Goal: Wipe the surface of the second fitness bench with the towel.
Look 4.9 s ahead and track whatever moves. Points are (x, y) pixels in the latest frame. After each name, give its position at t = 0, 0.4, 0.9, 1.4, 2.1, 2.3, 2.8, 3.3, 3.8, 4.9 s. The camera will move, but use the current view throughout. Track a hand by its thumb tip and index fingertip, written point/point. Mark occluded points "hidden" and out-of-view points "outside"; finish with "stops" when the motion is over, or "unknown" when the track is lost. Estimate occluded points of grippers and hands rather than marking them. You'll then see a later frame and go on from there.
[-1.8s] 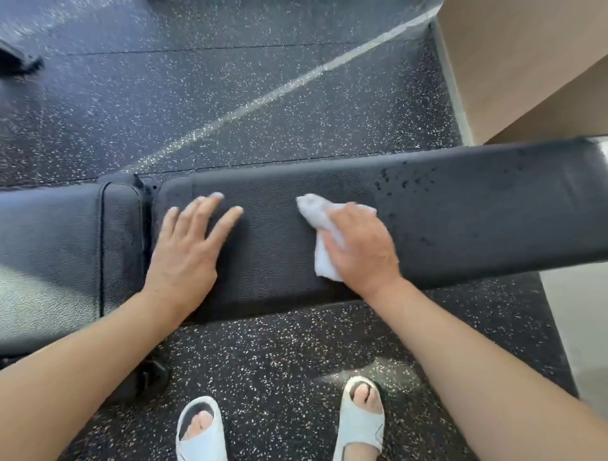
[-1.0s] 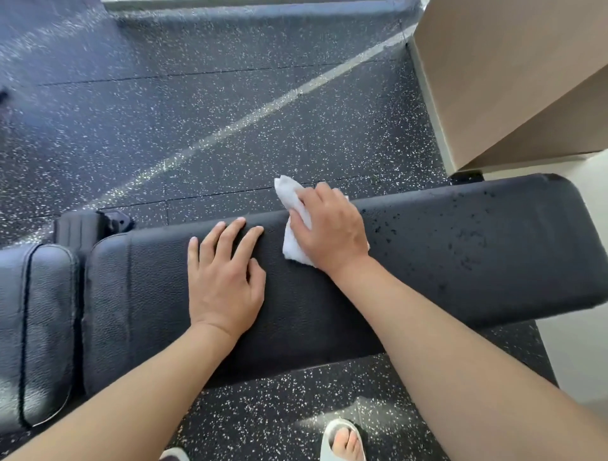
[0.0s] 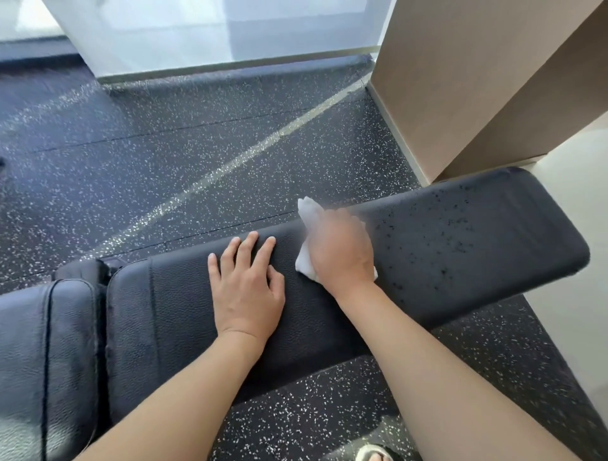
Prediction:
white towel: (316, 240) (337, 288) (299, 265) (314, 232) (305, 219) (308, 245) (314, 288) (431, 284) (363, 323) (407, 196)
left hand: (270, 267)/(267, 239) (271, 268)/(266, 240) (269, 269)/(264, 244) (271, 268)/(266, 243) (271, 268)/(264, 244) (271, 268)/(263, 244) (270, 265)/(265, 242) (268, 266)/(265, 240) (267, 269)/(266, 242) (382, 225)/(371, 204)
right hand: (316, 230)/(326, 225) (332, 284)/(338, 275) (293, 262)/(296, 251) (311, 226)/(318, 220) (304, 209)/(309, 206) (307, 240)/(312, 234) (310, 279)/(316, 278) (430, 277)/(435, 272) (361, 318)/(362, 307) (407, 189)/(411, 187)

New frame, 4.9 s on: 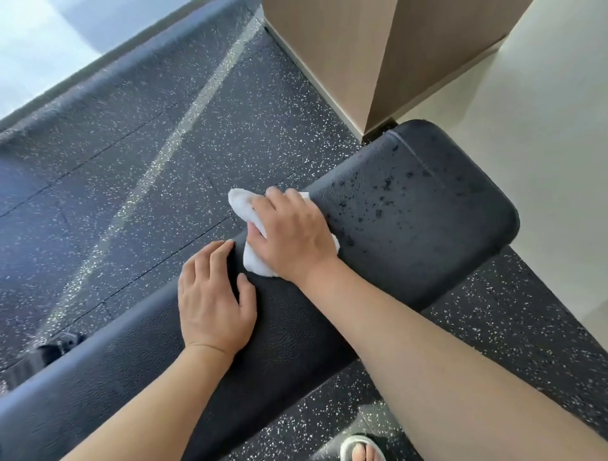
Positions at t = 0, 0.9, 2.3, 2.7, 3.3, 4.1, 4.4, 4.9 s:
white towel: (260, 227) (274, 222) (325, 291) (300, 200) (350, 207) (333, 185) (275, 223) (412, 271)
left hand: (239, 275)/(227, 247) (241, 274)/(226, 244) (241, 273)/(225, 245) (241, 274)/(226, 245) (242, 274)/(227, 245) (241, 273)/(224, 249) (239, 275)/(225, 249) (316, 231)/(318, 198)
right hand: (256, 220)/(264, 211) (264, 214)/(277, 211) (319, 282)/(312, 275) (286, 193)/(294, 186) (336, 201)/(343, 193) (323, 180)/(335, 179) (269, 217)/(279, 212) (404, 266)/(408, 261)

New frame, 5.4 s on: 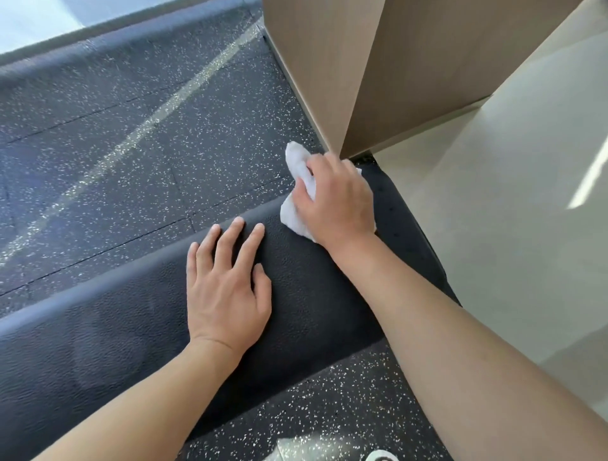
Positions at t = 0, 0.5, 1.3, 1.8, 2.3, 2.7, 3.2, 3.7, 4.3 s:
white towel: (308, 188) (348, 288) (390, 293) (316, 205) (399, 261) (299, 256) outside outside outside
left hand: (257, 265)/(254, 228) (256, 265)/(253, 227) (256, 267)/(253, 228) (256, 265)/(252, 228) (258, 264)/(254, 226) (188, 312)/(196, 276) outside outside outside
right hand: (304, 177)/(315, 175) (345, 278)/(347, 270) (381, 282)/(385, 274) (309, 198)/(320, 196) (390, 253)/(401, 254) (278, 249)/(296, 243) outside outside outside

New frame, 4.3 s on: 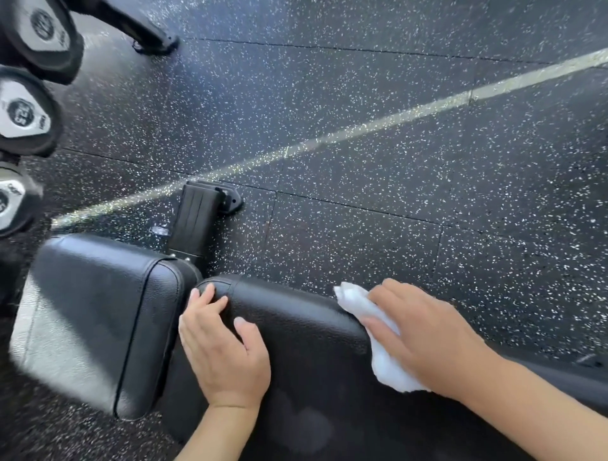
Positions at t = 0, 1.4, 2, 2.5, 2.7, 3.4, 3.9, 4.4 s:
white towel: (382, 331) (349, 321) (413, 334) (591, 386) (563, 384) (556, 369) outside outside
left hand: (236, 322)/(225, 303) (235, 322)/(223, 301) (260, 328)/(251, 299) (495, 378)/(502, 358) (494, 373)/(502, 356) (509, 378)/(492, 353) stops
right hand: (367, 319)/(378, 318) (348, 323)/(343, 314) (408, 327)/(413, 326) (585, 376)/(579, 367) (567, 370)/(565, 368) (555, 353)/(560, 359) outside outside

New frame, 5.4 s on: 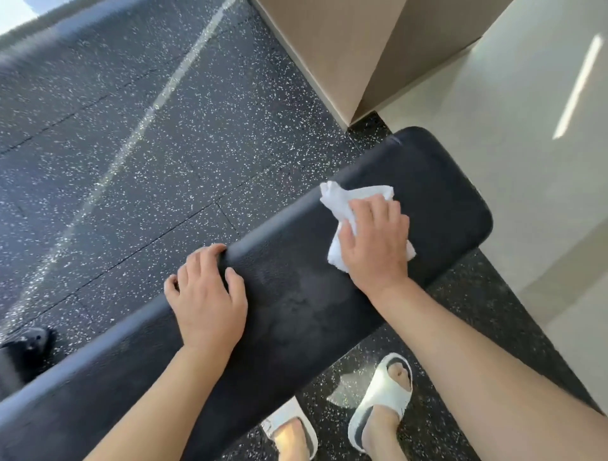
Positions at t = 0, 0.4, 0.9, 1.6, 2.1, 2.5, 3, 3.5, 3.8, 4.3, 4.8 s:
white towel: (350, 220) (353, 255) (434, 262) (473, 243) (375, 332) (473, 248) (365, 345) (391, 317) (303, 399) (349, 351) (281, 418)
left hand: (229, 273)/(222, 252) (292, 259)/(299, 229) (414, 220)/(421, 193) (407, 221)/(417, 195) (412, 223)/(428, 201) (410, 222)/(427, 200) (414, 221)/(426, 199) (300, 343)/(322, 311) (282, 357)/(306, 324) stops
right hand: (350, 222)/(357, 216) (359, 260)/(359, 252) (431, 268)/(436, 259) (474, 247)/(480, 241) (371, 332)/(385, 325) (482, 255)/(477, 249) (363, 342)/(375, 336) (395, 325)/(399, 316) (307, 400)/(314, 390) (353, 362)/(356, 351) (287, 420)/(288, 417)

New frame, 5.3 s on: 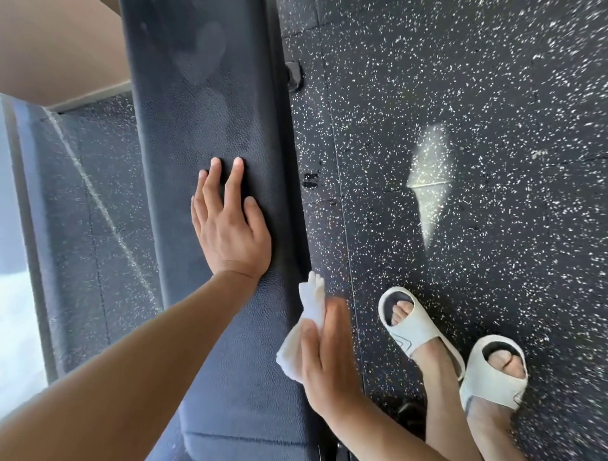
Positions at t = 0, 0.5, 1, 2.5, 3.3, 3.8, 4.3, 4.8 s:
white towel: (306, 323) (300, 251) (321, 406) (240, 132) (175, 78) (217, 103) (130, 5) outside
left hand: (244, 200)/(232, 163) (242, 201)/(233, 163) (244, 201)/(234, 164) (247, 203)/(234, 169) (248, 201)/(231, 164) (204, 150)/(202, 129) (171, 66)/(153, 50) (173, 73)/(156, 60)
right hand: (312, 320)/(307, 305) (307, 251)/(306, 246) (321, 405)/(318, 367) (241, 133)/(241, 125) (172, 76)/(172, 67) (226, 105)/(219, 99) (141, 12)/outside outside

